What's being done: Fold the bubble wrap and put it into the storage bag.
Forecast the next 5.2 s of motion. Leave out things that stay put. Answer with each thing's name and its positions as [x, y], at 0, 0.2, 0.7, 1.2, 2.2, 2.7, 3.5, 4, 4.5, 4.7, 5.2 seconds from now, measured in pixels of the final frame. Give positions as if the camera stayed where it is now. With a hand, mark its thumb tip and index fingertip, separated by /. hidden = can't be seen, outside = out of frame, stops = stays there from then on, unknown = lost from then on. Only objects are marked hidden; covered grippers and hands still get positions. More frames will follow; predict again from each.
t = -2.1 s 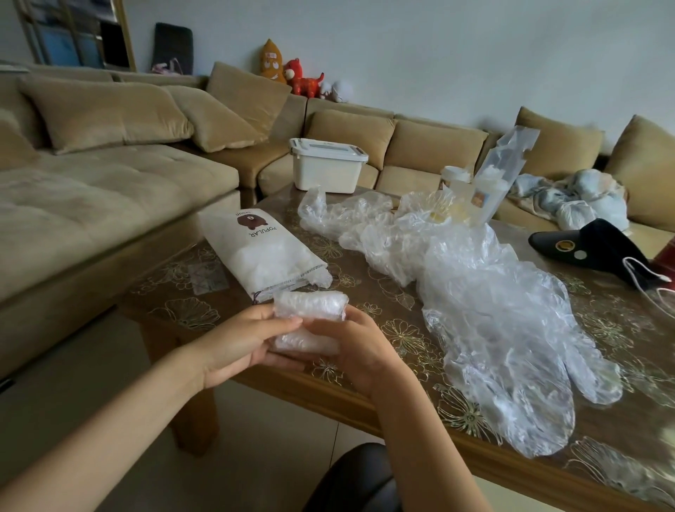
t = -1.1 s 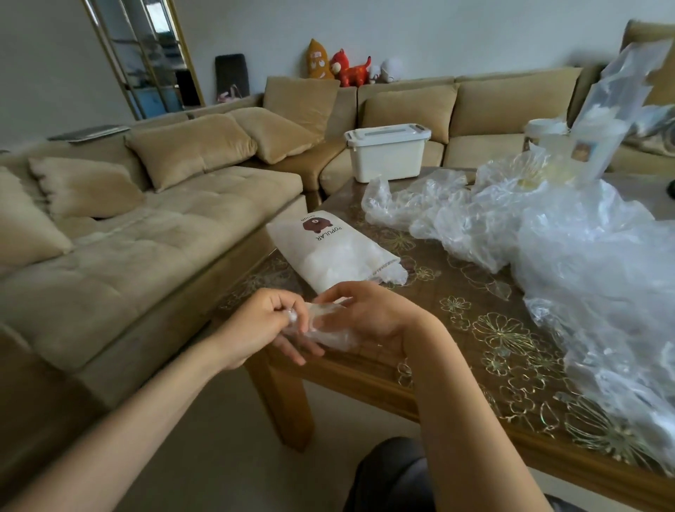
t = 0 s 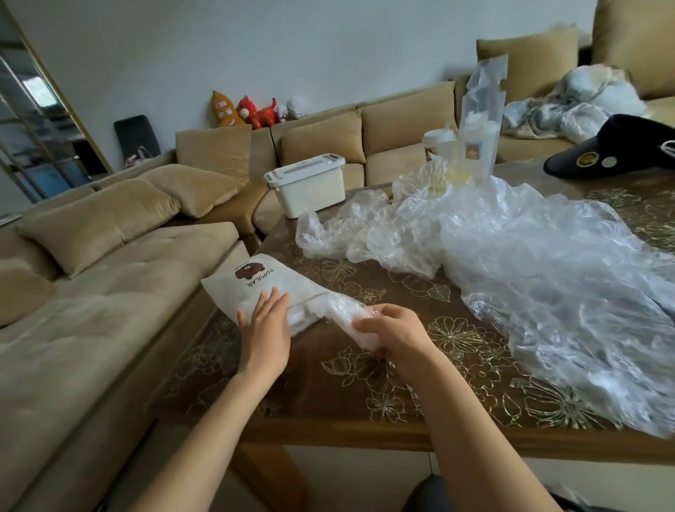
clear plastic cover: [350, 317] [301, 315] hidden hidden hidden hidden hidden hidden hidden hidden hidden
clear plastic cover: [606, 380] [606, 380] [606, 380] [606, 380] [606, 380] [453, 343] [399, 355] [401, 367] [392, 368] [384, 357] [409, 381]
white drawstring bag with bear print: [264, 288] [265, 291] [297, 306] [297, 310] [281, 295] stops
left hand: [277, 311]/[283, 285] [283, 299]/[293, 271] [293, 319]/[309, 297] [296, 327]/[306, 309] [324, 327]/[323, 307] [371, 311]/[366, 296] [333, 335]/[325, 327] [388, 350]/[373, 313] [363, 408]/[363, 366] [362, 396]/[358, 366] [362, 399]/[365, 378]
right hand: [351, 327]/[357, 319] [303, 326]/[311, 319] [300, 325]/[301, 325] [350, 345]/[361, 326] [461, 331]/[485, 291] [428, 301]/[417, 285] [450, 302]/[457, 304] [414, 369]/[435, 317] [422, 388]/[416, 371] [419, 349]/[418, 358] [447, 398]/[432, 365]

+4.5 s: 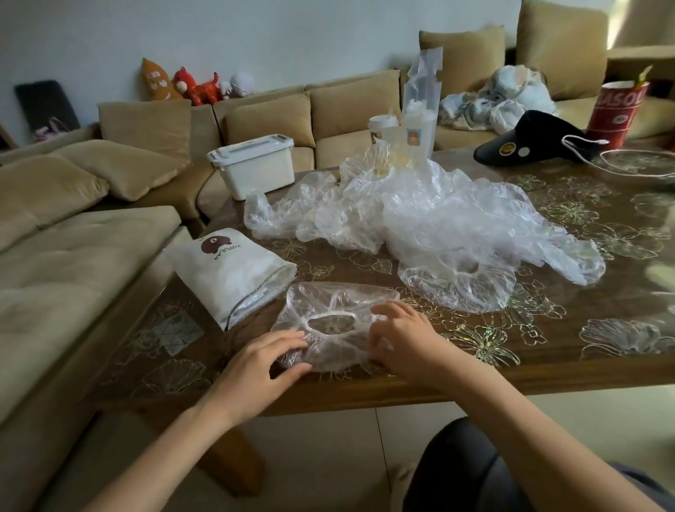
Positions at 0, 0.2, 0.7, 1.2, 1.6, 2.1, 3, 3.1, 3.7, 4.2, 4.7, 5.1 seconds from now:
clear plastic cover: [335, 325] [327, 314] [348, 332] [349, 320] [331, 310] [322, 332] [319, 363] [316, 357] [306, 364] [276, 338] [298, 337] [288, 339]
left hand: [312, 368]/[312, 335] [312, 361]/[308, 335] [310, 361]/[314, 344] [301, 307]/[291, 317] [296, 298]/[299, 303] [291, 332]/[297, 338] [296, 287]/[307, 299] [303, 305]/[313, 301] [288, 295]/[321, 300] [283, 315]/[294, 307] [297, 331]/[310, 312] [295, 344]/[308, 317]
right hand: [366, 349]/[361, 335] [362, 313]/[362, 320] [387, 355]/[375, 328] [406, 296]/[407, 298] [379, 268]/[374, 248] [345, 328]/[358, 291] [295, 313]/[295, 311] [300, 306]/[296, 304] [335, 311]/[300, 319] [301, 364]/[276, 340] [298, 319]/[305, 331] [306, 366]/[308, 346]

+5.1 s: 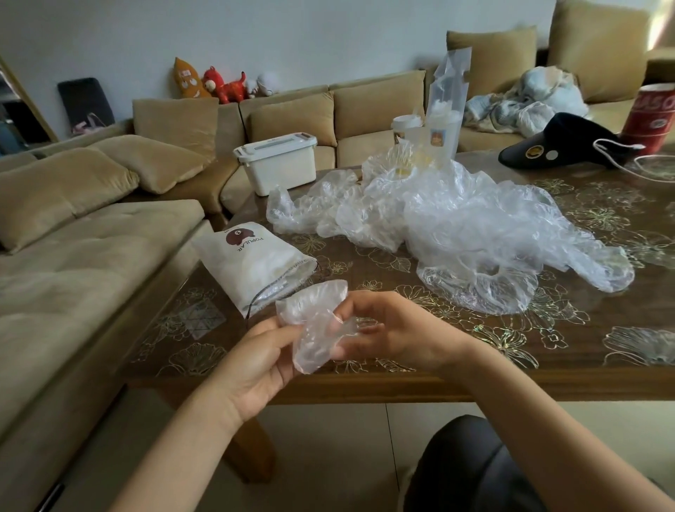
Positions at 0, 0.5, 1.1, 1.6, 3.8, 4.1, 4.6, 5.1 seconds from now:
clear plastic cover: [314, 322] [331, 311] [294, 316] [222, 323] hidden hidden hidden hidden
left hand: [318, 332]/[330, 308] [360, 327]/[346, 304] [279, 321]/[281, 295] [185, 344]/[212, 335] [277, 311]/[288, 273] [287, 305]/[281, 274] [351, 307]/[351, 293] [336, 299]/[335, 290]
right hand: [328, 353]/[329, 334] [334, 323]/[352, 325] [310, 321]/[287, 297] [247, 296]/[231, 296] [304, 286]/[300, 286] [348, 275]/[341, 271] [431, 288]/[439, 282] [424, 284]/[414, 278]

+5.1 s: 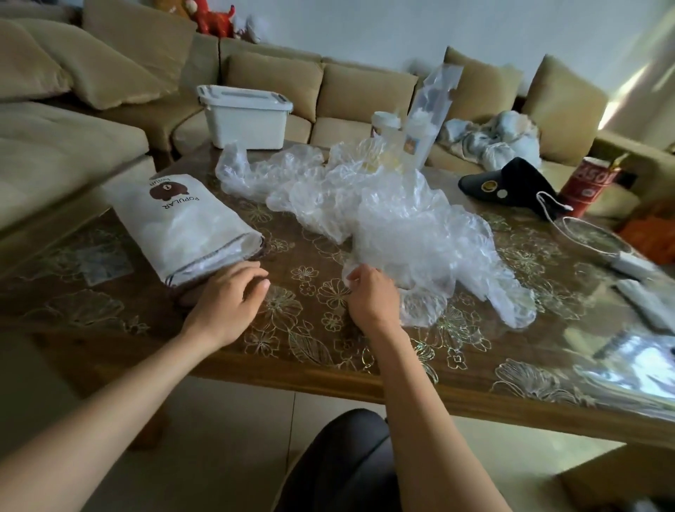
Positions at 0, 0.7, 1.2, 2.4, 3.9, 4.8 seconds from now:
clear plastic cover: [401, 290] [308, 301] [305, 307] [304, 301] [273, 292] [274, 287]
left hand: [265, 277]/[267, 267] [281, 272]/[290, 245] [301, 338]/[276, 268] [291, 349]/[303, 326] [239, 275]/[221, 285] [269, 301]/[267, 268]
right hand: [358, 282]/[351, 274] [345, 277]/[328, 244] [319, 288]/[334, 261] [306, 368]/[309, 310] [313, 280]/[327, 303] [276, 292]/[290, 268]

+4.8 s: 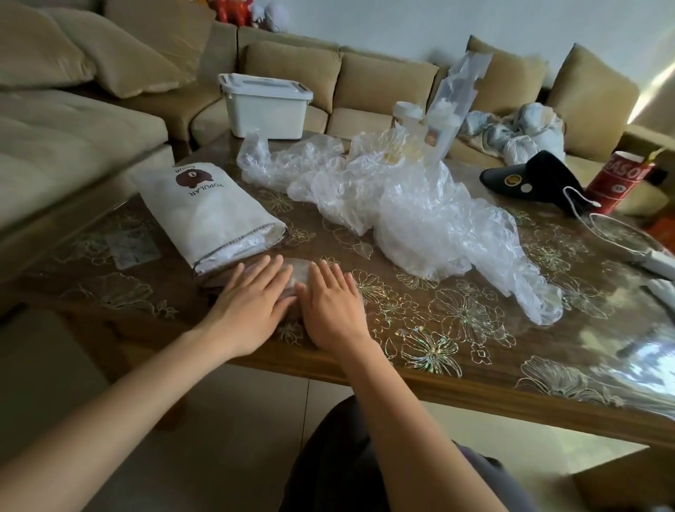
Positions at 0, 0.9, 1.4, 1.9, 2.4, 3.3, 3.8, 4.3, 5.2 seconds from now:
clear plastic cover: [297, 277] [295, 280] [295, 296] [326, 278] [306, 298] [266, 250] [247, 272] [187, 247] [165, 250]
left hand: [293, 290]/[291, 257] [293, 283]/[291, 269] [296, 281]/[300, 278] [323, 256]/[330, 253] [285, 249]/[312, 263] [267, 238]/[267, 233] [283, 266]/[262, 259] [192, 252]/[196, 239] [172, 247]/[167, 220]
right hand: [300, 281]/[313, 258] [297, 287]/[315, 261] [386, 280]/[385, 267] [335, 254]/[323, 261] [340, 276]/[324, 268] [279, 265]/[276, 264] [250, 276]/[280, 230] [208, 251]/[187, 229] [183, 221]/[178, 200]

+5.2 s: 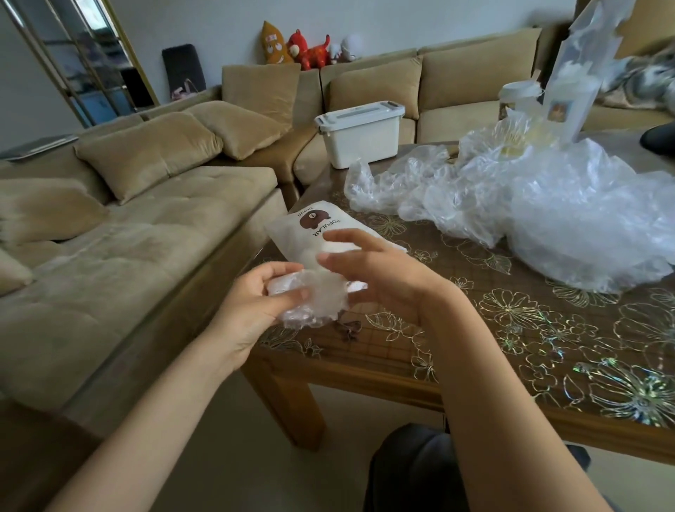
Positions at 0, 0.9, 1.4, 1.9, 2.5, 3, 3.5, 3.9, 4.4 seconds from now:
clear plastic cover: [309, 296] [389, 282] [347, 280] hidden hidden hidden hidden hidden hidden
clear plastic cover: [585, 253] [585, 253] [585, 253] [585, 253] [585, 253] [563, 246] [528, 312] [507, 310] [474, 307]
white drawstring bag with bear print: [325, 234] [340, 244] [334, 250] [319, 246] [322, 242] stops
left hand: [314, 292]/[307, 267] [355, 259]/[353, 230] [334, 267]/[346, 224] [366, 298]/[343, 252] [487, 295]/[473, 268] [431, 277]/[423, 272] [431, 259]/[425, 292] [445, 289]/[437, 295] [405, 298]/[414, 304]
right hand: [322, 267]/[314, 248] [395, 282]/[399, 275] [346, 279]/[346, 278] [351, 268]/[352, 265] [562, 235]/[609, 186] [510, 276]/[508, 274] [546, 350]/[529, 346] [567, 315]/[580, 310] [519, 311]/[527, 304]

